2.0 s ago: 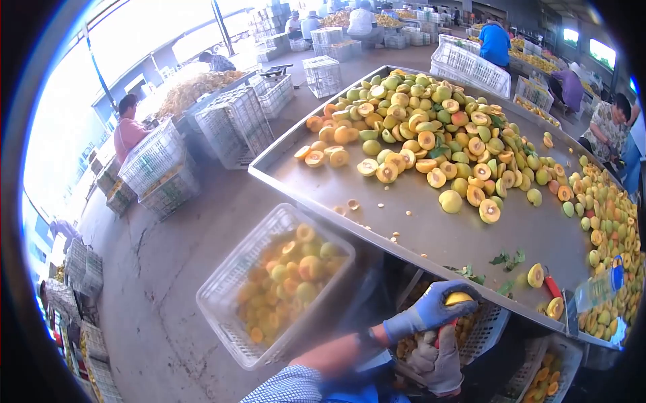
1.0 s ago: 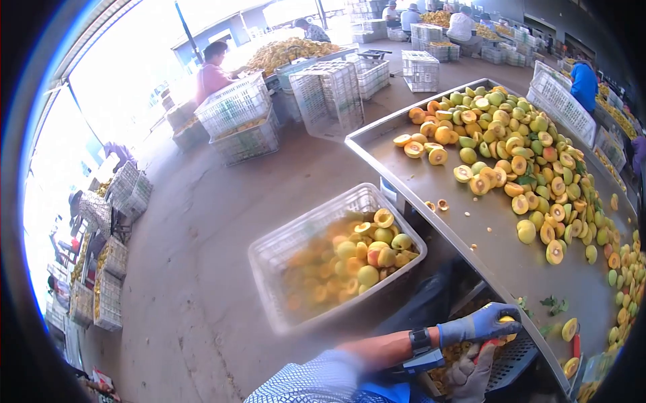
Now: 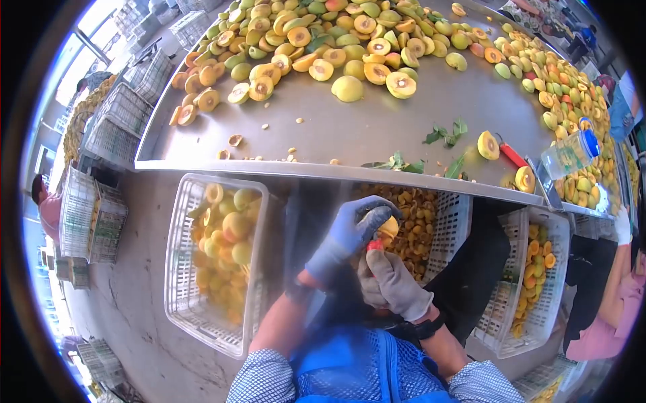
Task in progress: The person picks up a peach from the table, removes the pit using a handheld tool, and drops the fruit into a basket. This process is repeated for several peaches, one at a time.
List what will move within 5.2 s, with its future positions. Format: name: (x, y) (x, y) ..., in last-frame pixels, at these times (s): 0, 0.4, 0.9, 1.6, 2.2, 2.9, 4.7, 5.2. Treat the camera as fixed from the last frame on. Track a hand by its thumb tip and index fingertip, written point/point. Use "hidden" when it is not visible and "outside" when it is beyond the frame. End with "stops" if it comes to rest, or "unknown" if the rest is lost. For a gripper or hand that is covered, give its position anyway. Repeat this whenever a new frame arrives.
red-handled pitting tool: (376, 246) (381, 247) (383, 252) (387, 259) (384, 228) (392, 210) (408, 233) (384, 240)
yellow peach half: (388, 228) (390, 226) (392, 232) (349, 230) hidden hidden hidden hidden
yellow peach half: (347, 89) (347, 89) (347, 89) (347, 89) (347, 89) (348, 153) hidden hidden
yellow peach half: (260, 89) (260, 89) (260, 89) (260, 89) (260, 89) (260, 89) (260, 89) (266, 76)
left hand: (388, 208)/(394, 214) (382, 200)/(393, 210) (383, 195)/(402, 223) (324, 200)/(352, 214) (321, 118)/(312, 101) (321, 133)/(347, 128) (265, 198)/(269, 191) (272, 91)/(261, 79)
right hand: (374, 248)/(367, 276) (383, 250)/(372, 277) (384, 257)/(378, 280) (390, 248)/(386, 267) (381, 234)/(382, 251) (387, 217)/(388, 222) (411, 232)/(397, 252) (378, 250)/(377, 263)

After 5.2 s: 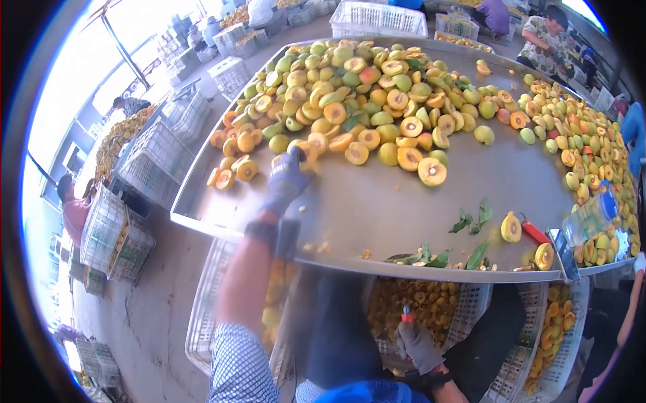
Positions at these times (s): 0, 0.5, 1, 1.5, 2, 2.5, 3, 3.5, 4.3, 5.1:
red-handled pitting tool: (407, 317) (406, 304) (404, 312) (403, 311) (403, 313) (403, 314) (398, 323) (395, 333) (393, 328) (401, 333)
yellow peach half: (304, 156) (386, 280) (395, 294) (401, 295) (401, 295) (404, 298) (401, 310) (398, 322) (408, 321) (405, 316)
left hand: (310, 172)/(298, 158) (384, 276)/(385, 261) (388, 287)/(395, 279) (394, 284)/(401, 282) (396, 285)/(402, 284) (400, 290)/(404, 287) (407, 296)/(406, 298) (407, 309)/(403, 314) (418, 308)/(417, 315) (403, 294)/(414, 305)
right hand: (401, 327)/(399, 337) (393, 312)/(392, 302) (398, 322)/(403, 315) (393, 320)/(394, 314) (395, 321)/(393, 317) (394, 322)/(388, 321) (392, 333)/(385, 342) (387, 337)/(375, 344) (390, 333)/(382, 347) (397, 336)/(394, 357)

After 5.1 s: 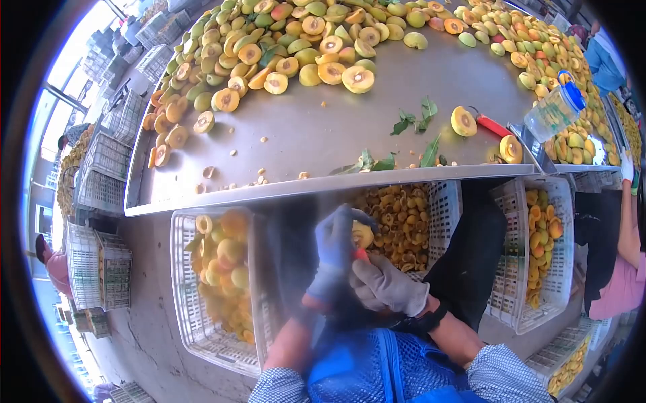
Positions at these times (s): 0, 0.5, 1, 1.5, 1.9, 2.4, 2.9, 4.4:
red-handled pitting tool: (360, 255) (361, 267) (375, 234) (377, 238) (386, 194) (377, 234) (370, 238) (375, 234)
yellow peach half: (276, 83) (276, 83) (276, 83) (284, 82) (331, 165) (351, 220) (357, 216) (367, 214)
left hand: (348, 208)/(367, 220) (336, 208)/(369, 229) (239, 192)/(231, 182) (289, 97)/(281, 81) (332, 176)/(331, 142) (343, 221)/(357, 196) (346, 218)/(363, 198) (357, 203)/(368, 203)
right hand: (357, 259)/(361, 285) (363, 273)/(369, 295) (375, 246)/(371, 263) (370, 246)/(373, 259) (378, 212)/(372, 219) (365, 248)/(365, 236) (360, 254)/(363, 237) (372, 246)/(372, 235)

